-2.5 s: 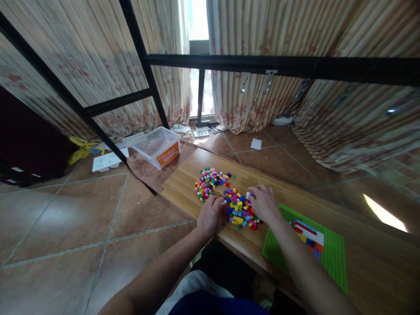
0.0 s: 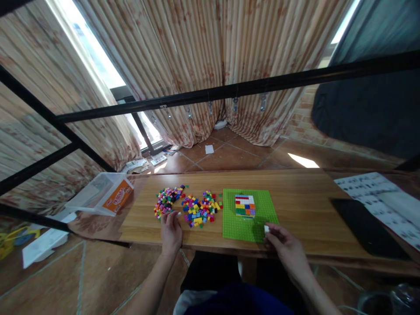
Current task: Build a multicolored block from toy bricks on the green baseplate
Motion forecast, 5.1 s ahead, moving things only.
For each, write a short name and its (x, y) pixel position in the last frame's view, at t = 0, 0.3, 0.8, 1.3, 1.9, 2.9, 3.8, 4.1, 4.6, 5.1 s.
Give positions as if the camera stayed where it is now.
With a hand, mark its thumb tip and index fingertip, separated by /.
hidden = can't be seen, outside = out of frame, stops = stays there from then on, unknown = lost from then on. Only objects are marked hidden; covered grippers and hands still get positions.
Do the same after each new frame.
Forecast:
white toy brick: (266, 229) (267, 226) (288, 230) (293, 231) (293, 231) (291, 230) (241, 206) (247, 207) hidden hidden
white toy brick: (179, 214) (197, 218) (233, 207) (237, 203) (238, 203) hidden hidden hidden hidden hidden
left hand: (176, 217)/(179, 213) (196, 219)/(199, 216) (234, 208)/(232, 202) (234, 207)/(237, 203) (235, 206)/(236, 200) (238, 203)/(238, 199) (237, 205)/(238, 205) (237, 206)/(238, 204) (237, 206)/(239, 204) (232, 209)/(232, 205)
right hand: (265, 231)/(265, 226) (268, 230)/(266, 225) (290, 235)/(288, 231) (294, 234)/(294, 231) (293, 234)/(293, 231) (292, 233)/(292, 231) (240, 208)/(238, 207) (250, 201)/(249, 200) stops

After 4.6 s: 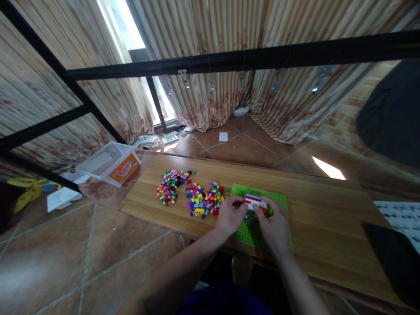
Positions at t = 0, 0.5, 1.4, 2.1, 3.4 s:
left hand: (245, 205)/(248, 203) (240, 208)/(240, 204) (202, 196)/(197, 185) (197, 199)/(197, 190) (255, 231)/(247, 240)
right hand: (257, 205)/(260, 198) (261, 206)/(262, 200) (220, 207)/(217, 203) (221, 209)/(221, 206) (252, 242)/(248, 236)

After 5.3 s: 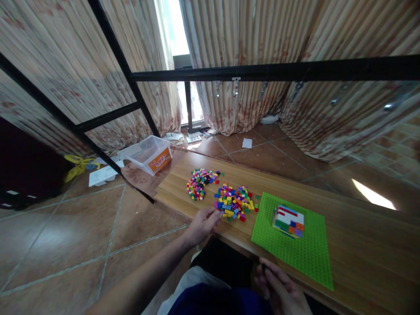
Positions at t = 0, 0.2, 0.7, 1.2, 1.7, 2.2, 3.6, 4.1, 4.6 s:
small pink toy brick: hidden hidden hidden hidden (243, 213) (260, 221) (259, 230) stops
black toy brick: hidden hidden hidden hidden hidden (302, 243) (293, 220) stops
left hand: (221, 214)/(220, 224) (215, 202)/(213, 210) (216, 203)/(220, 200) (216, 202)/(216, 197) (249, 215)/(247, 219) (266, 227)/(262, 225) (259, 231)/(259, 234) stops
right hand: (265, 274)/(258, 264) (253, 233)/(251, 227) (234, 200)/(232, 201) (236, 197)/(234, 197) (249, 223)/(244, 216) (301, 242)/(302, 243) (298, 221)/(294, 217) (308, 221)/(307, 216) (297, 217)/(300, 212)

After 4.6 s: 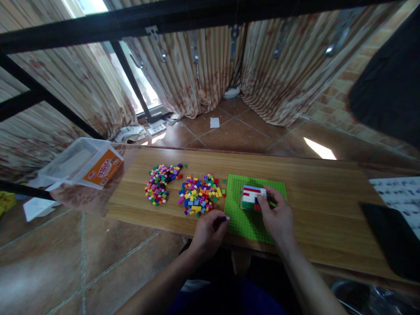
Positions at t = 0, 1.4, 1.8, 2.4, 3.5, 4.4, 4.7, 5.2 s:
black toy brick: hidden hidden (216, 205) (238, 232) (257, 203) (258, 207) stops
left hand: (228, 221)/(229, 222) (206, 221)/(208, 224) (205, 223)/(208, 219) (239, 226)/(236, 243) (240, 207)/(245, 209) (248, 200)/(246, 187) (254, 198)/(251, 185) (253, 197)/(250, 184)
right hand: (260, 195)/(264, 187) (226, 218)/(224, 217) (215, 209)/(212, 205) (241, 241)/(236, 234) (262, 205)/(255, 199) (269, 203)/(270, 195) (263, 199)/(264, 191) (261, 197)/(261, 192)

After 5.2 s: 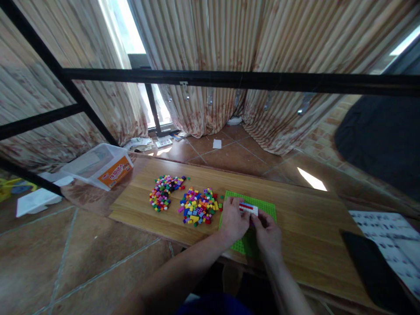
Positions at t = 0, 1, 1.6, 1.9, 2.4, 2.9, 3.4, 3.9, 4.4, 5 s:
long yellow toy brick: hidden hidden (197, 219) (200, 217) (229, 232) (254, 223) stops
left hand: (246, 212)/(245, 201) (187, 227)/(186, 208) (187, 229)/(188, 209) (187, 229)/(188, 209) (186, 225)/(186, 208) (212, 218)/(216, 207) (245, 215)/(249, 206) (246, 213)/(250, 209) (249, 215)/(250, 208) (243, 212)/(245, 205)
right hand: (253, 213)/(254, 209) (215, 249)/(211, 243) (199, 221)/(197, 219) (202, 220)/(201, 219) (232, 240)/(231, 237) (259, 227)/(256, 226) (258, 223)/(255, 223) (257, 221)/(256, 222) (257, 220)/(257, 221) (262, 224)/(260, 227)

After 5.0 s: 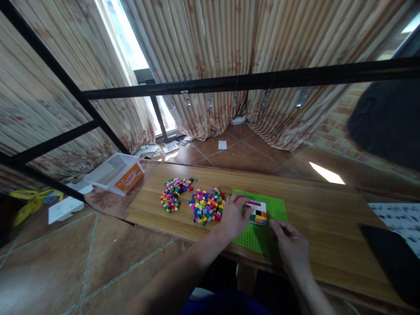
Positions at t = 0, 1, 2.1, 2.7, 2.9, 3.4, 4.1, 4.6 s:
left hand: (250, 209)/(252, 202) (225, 206)/(226, 201) (255, 227)/(261, 227) (250, 221)/(254, 219) (252, 220)/(255, 220) (255, 217)/(255, 222) (249, 218)/(253, 222) (204, 228)/(208, 227)
right hand: (270, 220)/(269, 223) (271, 248)/(271, 251) (266, 230)/(260, 224) (267, 220)/(265, 219) (267, 221)/(264, 220) (267, 220)/(266, 219) (275, 224)/(273, 226) (245, 252)/(245, 238)

